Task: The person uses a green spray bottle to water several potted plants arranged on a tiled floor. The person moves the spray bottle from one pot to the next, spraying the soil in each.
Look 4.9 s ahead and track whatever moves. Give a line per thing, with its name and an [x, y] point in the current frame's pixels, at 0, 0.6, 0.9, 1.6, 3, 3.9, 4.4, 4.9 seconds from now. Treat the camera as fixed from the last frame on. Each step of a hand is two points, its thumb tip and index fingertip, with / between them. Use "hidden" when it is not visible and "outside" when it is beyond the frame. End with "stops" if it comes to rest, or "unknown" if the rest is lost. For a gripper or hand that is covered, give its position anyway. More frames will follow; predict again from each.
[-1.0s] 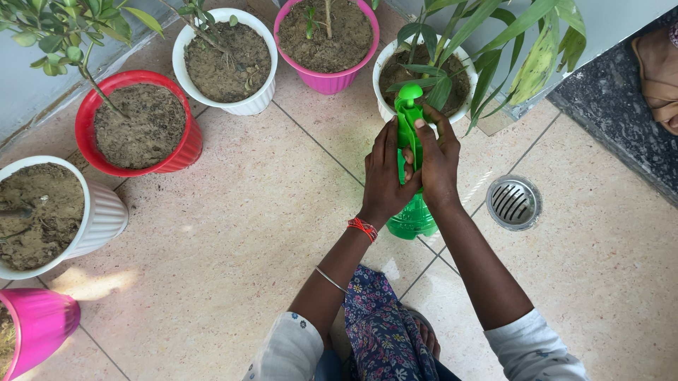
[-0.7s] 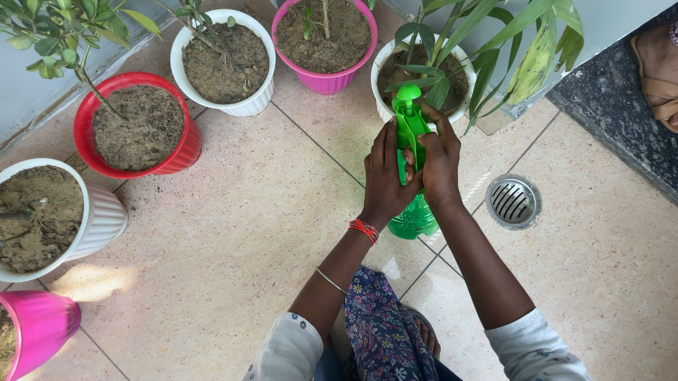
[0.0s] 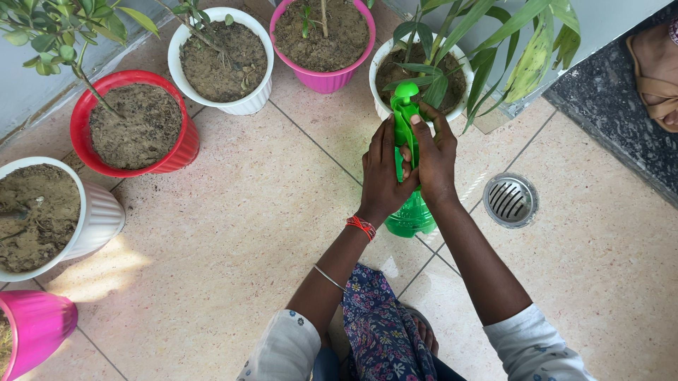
left hand: [424, 168]/[387, 119] [424, 169]/[386, 120] [424, 168]/[388, 118] [424, 167]/[391, 116] [425, 173]/[390, 119] [423, 172]/[387, 119] [397, 135]/[394, 127] [414, 131]/[402, 118]
right hand: [416, 121]/[417, 107] [417, 123]/[417, 107] [418, 122]/[418, 105] [420, 126]/[423, 106] [421, 130]/[422, 107] [421, 137]/[419, 107] [399, 145]/[426, 108] [396, 141]/[429, 111]

